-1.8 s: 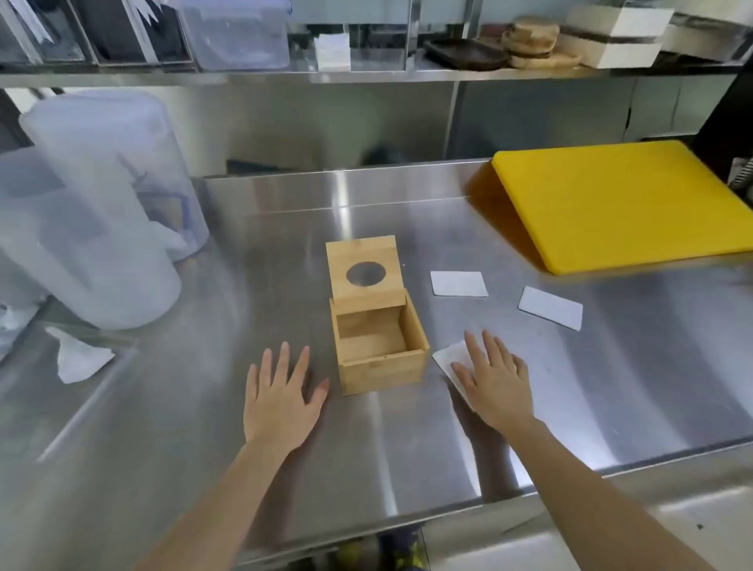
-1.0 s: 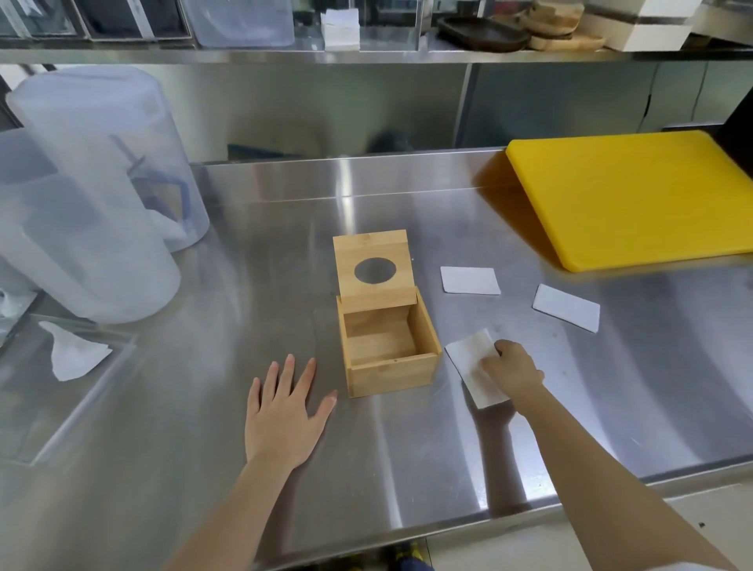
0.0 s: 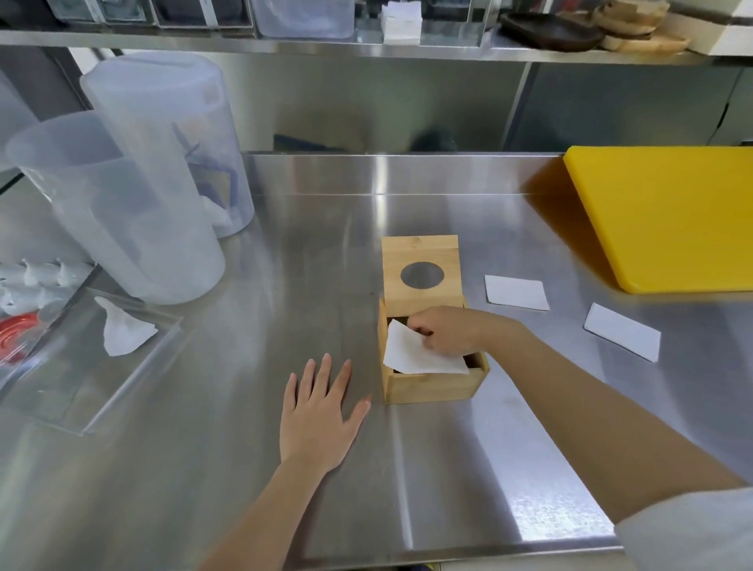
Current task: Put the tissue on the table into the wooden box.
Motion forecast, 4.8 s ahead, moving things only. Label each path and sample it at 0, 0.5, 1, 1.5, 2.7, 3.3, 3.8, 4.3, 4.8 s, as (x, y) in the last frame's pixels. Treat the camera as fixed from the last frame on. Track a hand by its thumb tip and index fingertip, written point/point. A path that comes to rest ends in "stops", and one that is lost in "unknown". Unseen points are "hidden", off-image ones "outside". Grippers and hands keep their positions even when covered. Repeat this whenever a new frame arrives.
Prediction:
folded white tissue: (421, 353) (410, 361) (407, 362) (421, 360) (421, 360) (421, 360) hidden hidden hidden
folded white tissue: (622, 332) (622, 332) (622, 332) (622, 332) (610, 338) (449, 320) (414, 354) (414, 356) (405, 363)
right hand: (435, 333)/(428, 343) (424, 347)/(425, 357) (426, 354)/(418, 363) (462, 293)/(461, 304) (602, 340)/(614, 325) (467, 318)/(451, 318) (424, 344)/(423, 346) (429, 343)/(418, 350) (418, 346)/(401, 337)

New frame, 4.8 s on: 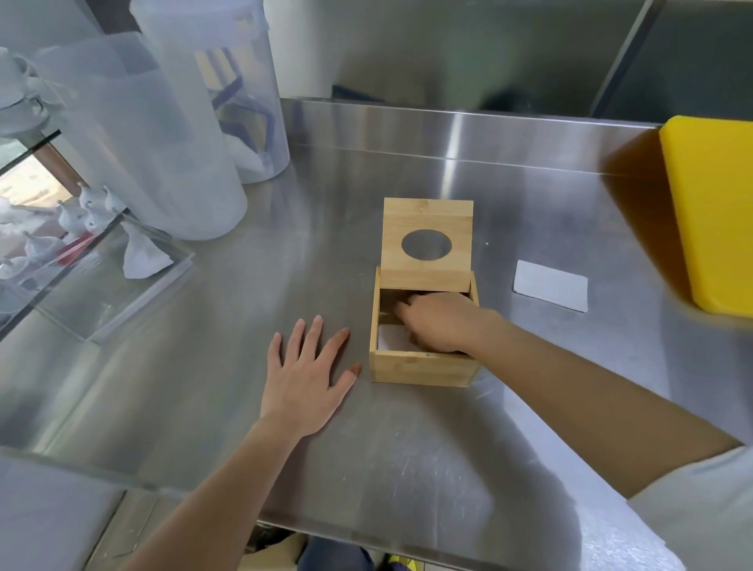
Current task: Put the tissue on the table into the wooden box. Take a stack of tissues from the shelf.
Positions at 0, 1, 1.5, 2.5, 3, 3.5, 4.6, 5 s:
folded white tissue: (398, 339) (416, 340) (416, 340) hidden hidden hidden hidden hidden
folded white tissue: (551, 286) (547, 299) (537, 291) (403, 339) (394, 339) (393, 338) hidden hidden
left hand: (354, 364)/(345, 325) (354, 362)/(343, 327) (354, 363)/(342, 326) (354, 362)/(343, 326) (353, 361)/(344, 325) (353, 363)/(343, 326) outside outside
right hand: (413, 323)/(400, 310) (545, 295)/(554, 280) (537, 286)/(531, 282) (416, 333)/(415, 342) (413, 336)/(401, 330) (402, 348)/(402, 335) outside outside

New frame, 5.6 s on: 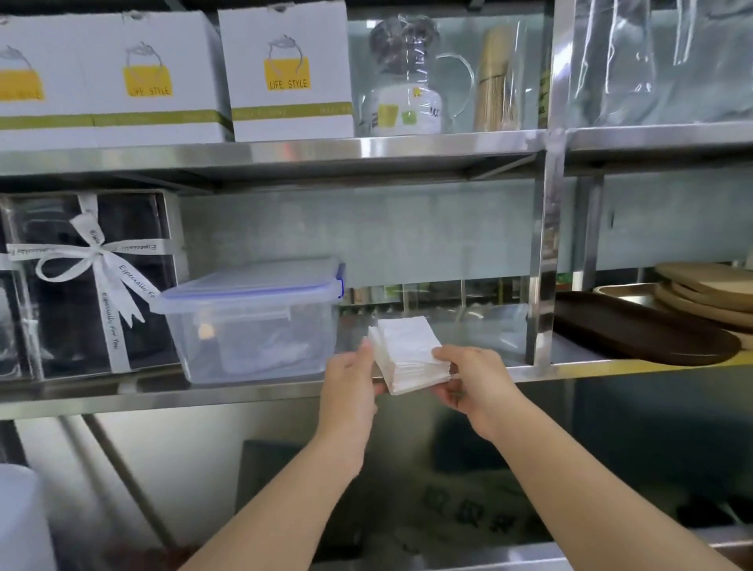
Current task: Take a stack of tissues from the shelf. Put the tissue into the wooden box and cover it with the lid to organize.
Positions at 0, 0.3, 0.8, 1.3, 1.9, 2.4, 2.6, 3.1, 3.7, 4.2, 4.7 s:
stack of white tissues: (408, 354) (401, 387) (439, 493) outside hidden hidden hidden hidden hidden hidden hidden
left hand: (374, 339)/(376, 350) (341, 357)/(392, 387) (376, 427)/(406, 489) outside unknown
right hand: (431, 353)/(433, 354) (437, 381)/(430, 381) (485, 457)/(475, 468) outside unknown

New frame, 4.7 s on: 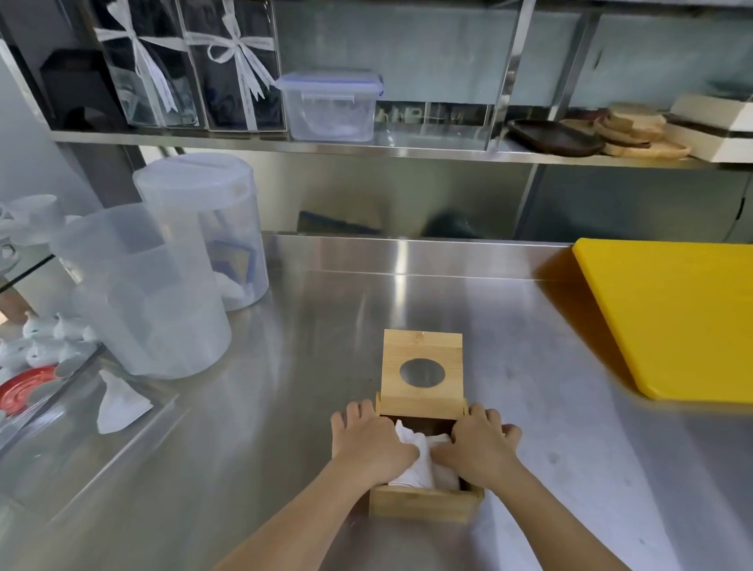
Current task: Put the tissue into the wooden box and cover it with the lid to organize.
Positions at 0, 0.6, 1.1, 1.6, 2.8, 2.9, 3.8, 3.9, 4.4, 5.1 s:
stack of white tissues: (424, 461) (424, 454) (420, 458) (426, 459) (423, 443) stops
wooden lid with oval hole: (422, 372) (422, 372) (422, 372) (422, 372) (425, 371) (427, 373) (427, 439) (427, 439) (429, 439) (420, 440)
left hand: (407, 442)/(383, 444) (402, 407)/(399, 396) (403, 440)/(406, 432) (384, 449)/(407, 419) (387, 405)/(398, 381) (385, 406)/(397, 382) (389, 454)/(400, 405) (388, 457)/(401, 402) (439, 453)/(403, 383) (433, 455)/(410, 388)
right hand: (438, 437)/(456, 450) (450, 444)/(460, 438) (456, 478)/(461, 478) (477, 472)/(464, 467) (454, 410)/(444, 387) (459, 413)/(449, 392) (462, 446)/(434, 413) (462, 451)/(435, 415) (459, 444)/(440, 410) (421, 429)/(410, 424)

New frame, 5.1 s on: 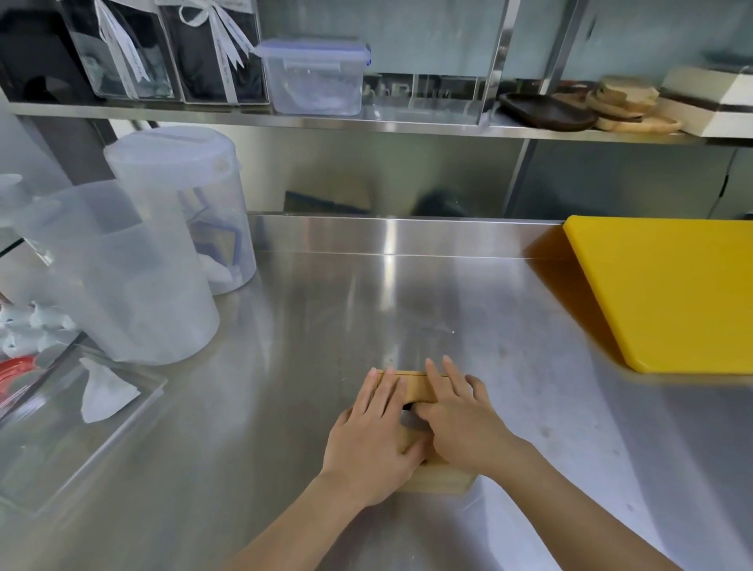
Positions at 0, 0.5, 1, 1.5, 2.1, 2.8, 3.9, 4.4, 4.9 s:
stack of white tissues: (413, 419) (413, 419) (411, 421) (409, 425) (419, 426) (423, 421) (423, 412) stops
left hand: (430, 432)/(405, 368) (430, 434)/(410, 370) (431, 431)/(411, 371) (427, 438)/(416, 385) (411, 409)/(408, 417) (414, 408)/(410, 406) (406, 396)/(404, 408) (416, 420)/(411, 414) (403, 414)/(390, 410)
right hand: (417, 408)/(405, 403) (411, 401)/(411, 411) (417, 404)/(410, 411) (422, 415)/(422, 426) (426, 413)/(419, 423) (438, 410)/(438, 416) (443, 398)/(441, 408) (442, 391)/(441, 399) (437, 393)/(437, 400)

